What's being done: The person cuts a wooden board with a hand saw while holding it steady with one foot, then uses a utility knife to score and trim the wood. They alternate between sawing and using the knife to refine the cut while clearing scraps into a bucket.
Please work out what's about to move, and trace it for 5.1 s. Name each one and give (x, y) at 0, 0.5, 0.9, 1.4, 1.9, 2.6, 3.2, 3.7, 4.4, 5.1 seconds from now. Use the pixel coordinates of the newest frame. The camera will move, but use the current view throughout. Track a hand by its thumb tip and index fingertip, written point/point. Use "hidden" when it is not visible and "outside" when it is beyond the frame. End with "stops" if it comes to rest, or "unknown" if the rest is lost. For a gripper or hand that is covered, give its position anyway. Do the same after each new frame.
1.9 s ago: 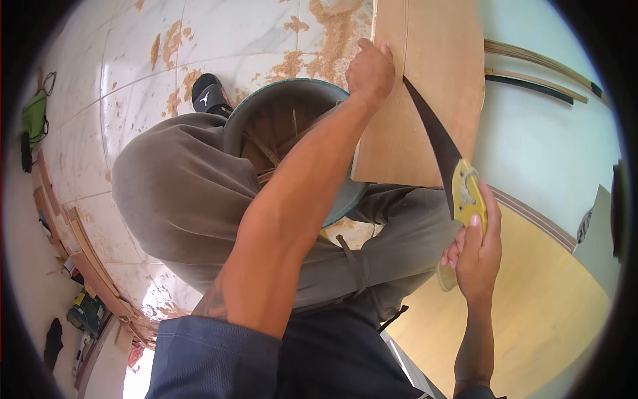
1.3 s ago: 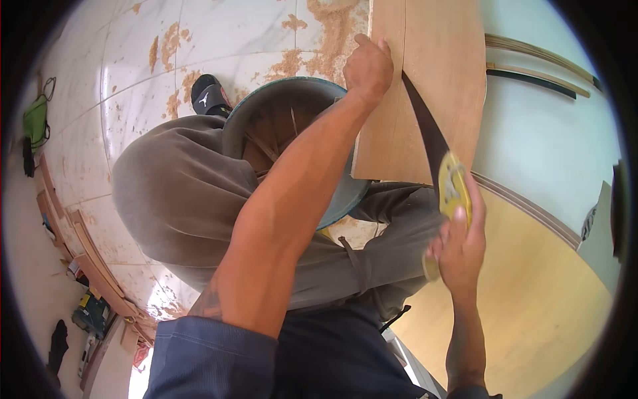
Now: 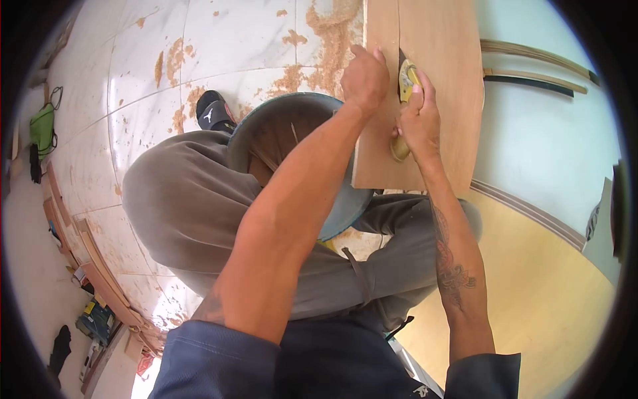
hand saw with yellow handle: (406, 80) (410, 90) (442, 201) (436, 175) (421, 122) (441, 191) (444, 206) (438, 165) (444, 188) (409, 89)
right hand: (413, 90)/(416, 76) (422, 114)/(422, 96) (451, 210)/(450, 180) (450, 194)/(446, 166) (433, 139)/(431, 118) (452, 211)/(450, 182) (455, 222)/(452, 192) (453, 178)/(447, 154) (457, 198)/(453, 171) (424, 109)/(421, 95)

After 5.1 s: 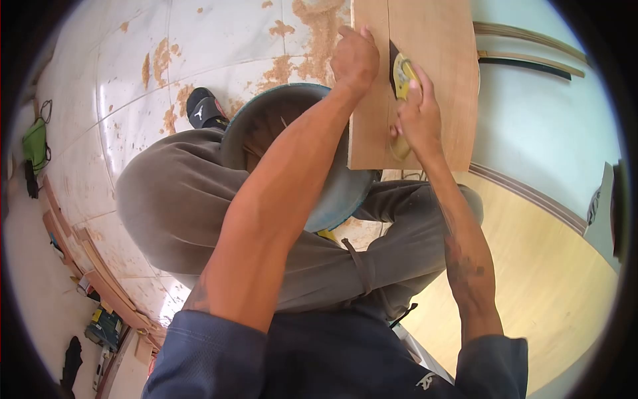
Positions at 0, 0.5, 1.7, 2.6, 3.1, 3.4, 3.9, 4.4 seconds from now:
hand saw with yellow handle: (402, 74) (421, 123) (404, 81) (427, 155) (404, 87) (413, 120) (398, 68) (418, 83)
left hand: (367, 28)/(347, 38) (366, 29)/(347, 39) (367, 27)/(348, 37) (367, 25)/(346, 35) (368, 25)/(347, 34) (367, 25)/(348, 36) (368, 100)/(339, 59) (361, 175)/(365, 92)
right hand: (418, 94)/(414, 79) (443, 152)/(436, 129) (424, 103)/(416, 88) (444, 172)/(435, 147) (419, 104)/(415, 86) (434, 143)/(430, 121) (408, 75)/(405, 64) (423, 100)/(422, 83)

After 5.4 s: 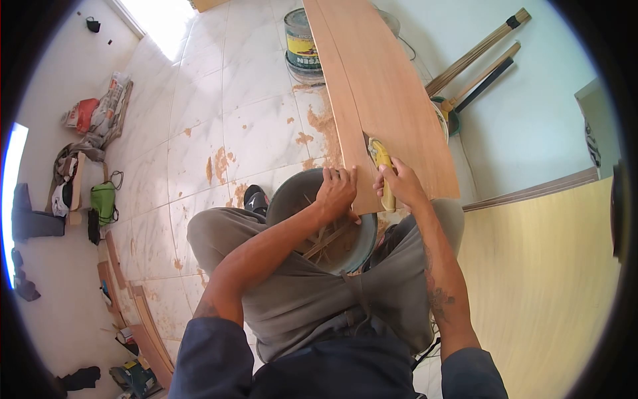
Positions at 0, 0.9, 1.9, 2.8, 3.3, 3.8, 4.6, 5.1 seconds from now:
hand saw with yellow handle: (378, 154) (380, 155) (378, 156) (375, 155) (377, 141) (378, 128) (377, 124) (386, 133)
left hand: (354, 223)/(351, 166) (289, 173)/(291, 174) (349, 160)/(343, 141) (354, 141)/(334, 133) (321, 150)/(312, 128) (356, 93)/(349, 87) (343, 128)/(348, 122) (356, 108)/(371, 105)
right hand: (382, 167)/(379, 165) (382, 166)/(378, 164) (384, 168)/(380, 168) (378, 171)/(383, 156) (376, 162)/(386, 147) (374, 146)/(381, 135) (378, 133)/(383, 137) (386, 139)/(394, 154)

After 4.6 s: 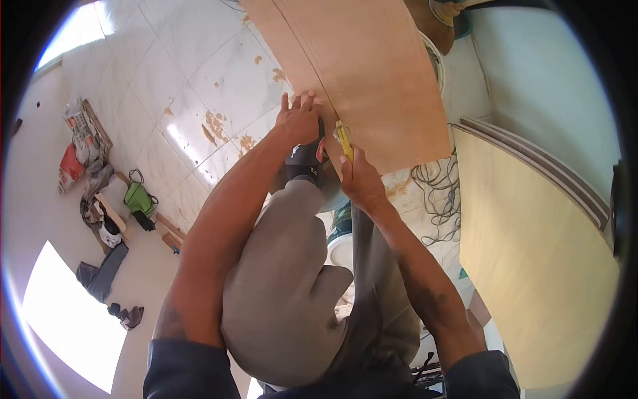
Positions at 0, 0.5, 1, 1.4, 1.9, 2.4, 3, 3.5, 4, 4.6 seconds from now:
hand saw with yellow handle: (343, 135) (352, 150) (358, 154) (360, 152) (349, 146) (353, 135) (348, 123) (355, 140) (363, 179) (361, 160)
left hand: (311, 126)/(316, 104) (318, 101)/(337, 79) (342, 84)/(361, 71) (342, 89)/(377, 65) stops
right hand: (343, 161)/(352, 146) (351, 167)/(363, 170) (351, 173)/(365, 177) (351, 176)/(365, 182) (343, 162)/(356, 176) (350, 151)/(360, 170) (347, 136)/(356, 154) (354, 161)/(363, 179) (359, 199)/(370, 213) (357, 181)/(367, 195)

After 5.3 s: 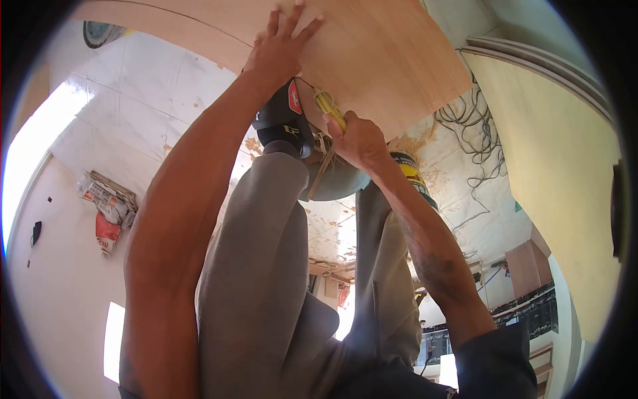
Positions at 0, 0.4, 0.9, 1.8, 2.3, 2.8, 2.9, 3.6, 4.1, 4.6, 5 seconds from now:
hand saw with yellow handle: (326, 105) (377, 189) (382, 204) (331, 111) (328, 106) (349, 130) (335, 112) (350, 132) (335, 110) (339, 115) (395, 205)
right hand: (331, 124)/(351, 133) (378, 217)/(396, 217) (380, 229)/(400, 227) (338, 133)/(356, 140) (335, 128)/(354, 134) (354, 155)/(373, 159) (337, 132)/(358, 137) (355, 161)/(374, 164) (339, 131)/(357, 136) (347, 140)/(363, 145) (393, 234)/(410, 231)

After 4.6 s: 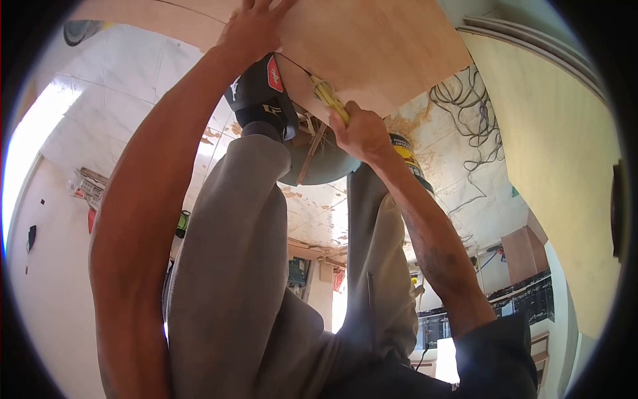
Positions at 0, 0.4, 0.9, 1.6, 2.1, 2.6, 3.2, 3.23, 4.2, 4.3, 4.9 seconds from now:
hand saw with yellow handle: (324, 92) (387, 189) (387, 186) (387, 189) (393, 198) (371, 154) (370, 150) (380, 168) (341, 111) (343, 112) (347, 115)
right hand: (333, 119)/(351, 124) (385, 221)/(404, 217) (387, 218)/(406, 214) (387, 216)/(405, 213) (390, 230)/(407, 225) (375, 186)/(392, 183) (377, 182)/(392, 179) (388, 204)/(402, 199) (344, 134)/(362, 134) (350, 141)/(369, 142) (353, 143)/(370, 141)

